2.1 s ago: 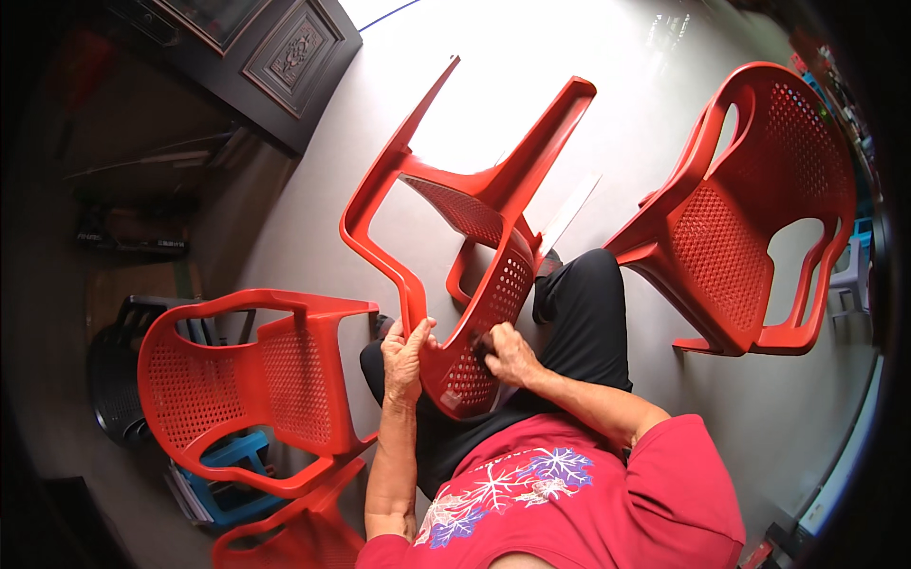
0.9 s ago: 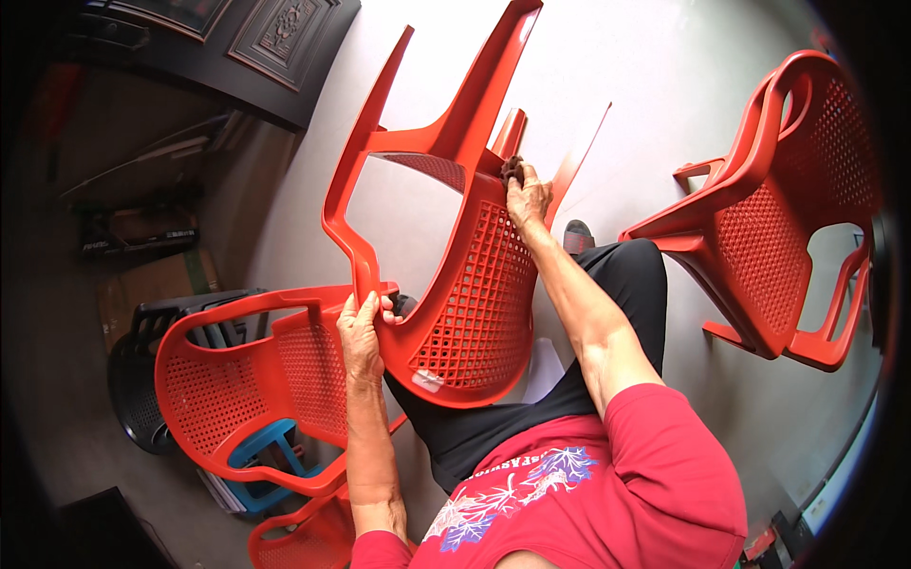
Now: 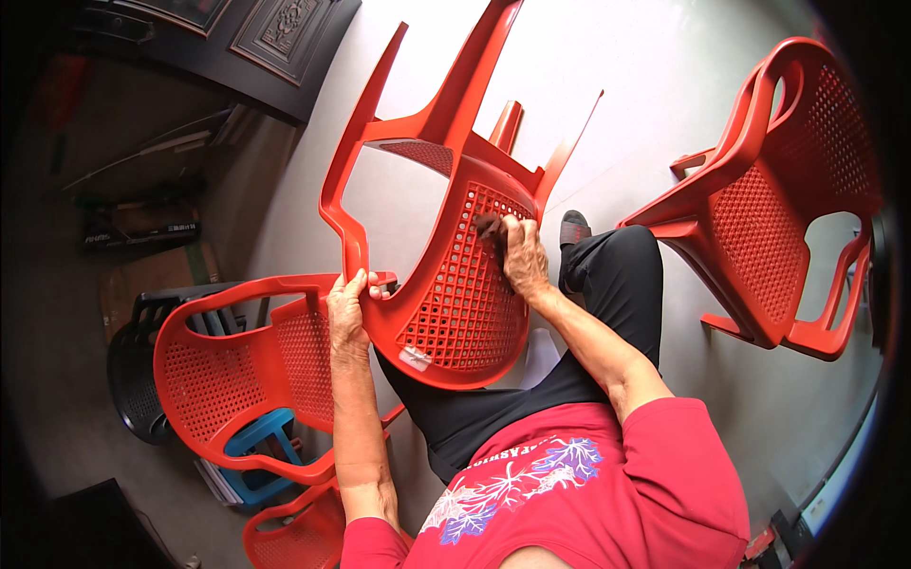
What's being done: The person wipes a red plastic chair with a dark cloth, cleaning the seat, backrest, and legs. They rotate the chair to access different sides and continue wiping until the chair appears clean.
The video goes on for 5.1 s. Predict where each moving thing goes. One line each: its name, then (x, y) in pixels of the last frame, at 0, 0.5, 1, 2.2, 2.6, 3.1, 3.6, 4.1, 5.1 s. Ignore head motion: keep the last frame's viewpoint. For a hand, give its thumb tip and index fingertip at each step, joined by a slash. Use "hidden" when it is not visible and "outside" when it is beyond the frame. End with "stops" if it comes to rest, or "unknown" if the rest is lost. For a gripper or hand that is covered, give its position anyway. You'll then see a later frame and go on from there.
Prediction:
red plastic armchair: (467, 192) (464, 192) (487, 194) (438, 172) (443, 198) (441, 135) (358, 176) (357, 201) (361, 245)
dark brown cloth: (492, 230) (483, 306) (387, 296) (452, 48) (314, 44) (238, 307) outside (232, 209) (559, 328)
left hand: (364, 271)/(365, 264) (362, 270)/(364, 265) (377, 287)/(390, 262) (398, 277)/(370, 246) (392, 282)/(388, 284) (365, 326)/(357, 304) (311, 327)/(313, 309) (306, 323)/(317, 308) (307, 331)/(262, 336)
right hand: (512, 240)/(507, 219) (477, 328)/(484, 298) (388, 312)/(378, 284) (476, 81)/(408, 16) (366, 112)/(271, 66) (265, 316)/(228, 337) outside (242, 255)/(211, 233) (566, 333)/(554, 317)

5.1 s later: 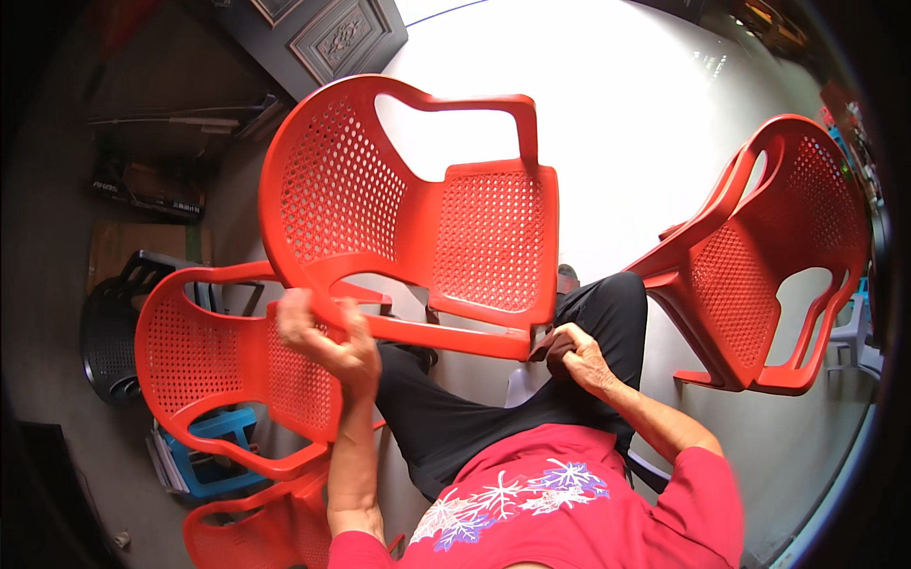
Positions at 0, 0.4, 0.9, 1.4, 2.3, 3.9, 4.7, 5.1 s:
red plastic armchair: (420, 235) (425, 224) (420, 211) (409, 219) (414, 209) (432, 199) (411, 214) (414, 200)
dark brown cloth: (555, 351) (520, 285) (516, 195) (446, 210) (459, 194) (549, 97) (418, 197) (324, 255)
left hand: (345, 303)/(305, 293) (446, 305)/(434, 303) (449, 319)/(441, 314) (456, 319)/(444, 311) (451, 320)/(444, 317) (448, 314)/(443, 315) (454, 318)/(446, 306) (466, 338)/(413, 291)
right hand: (561, 357)/(553, 341) (523, 306)/(519, 292) (527, 198)/(529, 181) (419, 239)/(411, 210) (469, 205)/(458, 191) (544, 102)/(548, 103) (417, 218)/(418, 197) (342, 279)/(323, 257)

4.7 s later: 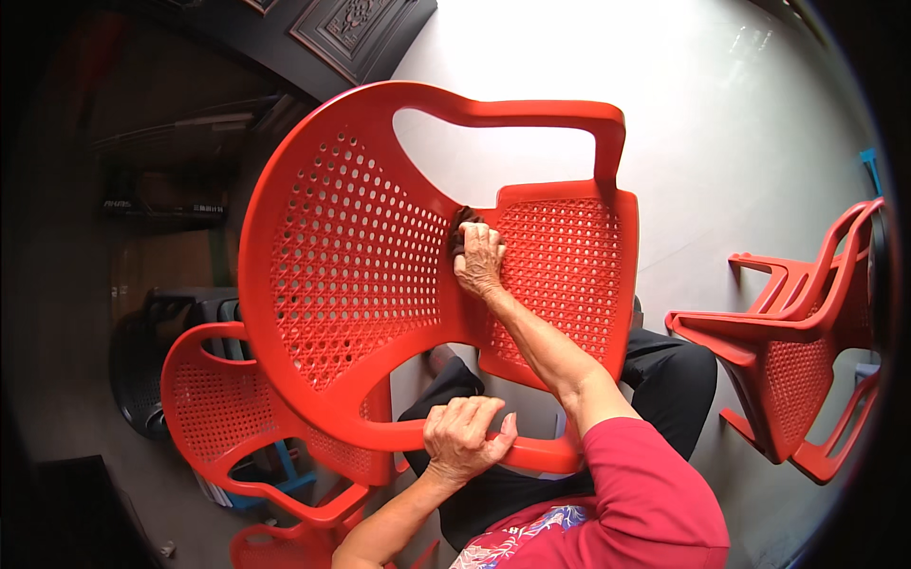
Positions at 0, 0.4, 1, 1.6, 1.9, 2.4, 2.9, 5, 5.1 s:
red plastic armchair: (455, 292) (460, 297) (482, 328) (490, 308) (471, 306) (465, 304) (428, 418) hidden hidden
dark brown cloth: (463, 228) (346, 351) (506, 438) (589, 383) (585, 127) (567, 111) outside hidden hidden
left hand: (507, 416)/(499, 405) (520, 458)/(460, 409) (495, 436)/(455, 393) (476, 433)/(464, 441) (479, 463)/(474, 450) (500, 461)/(504, 451) (413, 507)/(389, 462) (772, 547)/(813, 469) (773, 533)/(810, 459)
right hand: (462, 254)/(463, 227) (372, 376)/(346, 357) (532, 456)/(521, 441) (595, 379)/(586, 370) (598, 146)/(596, 117) (587, 135)/(572, 110) outside unknown

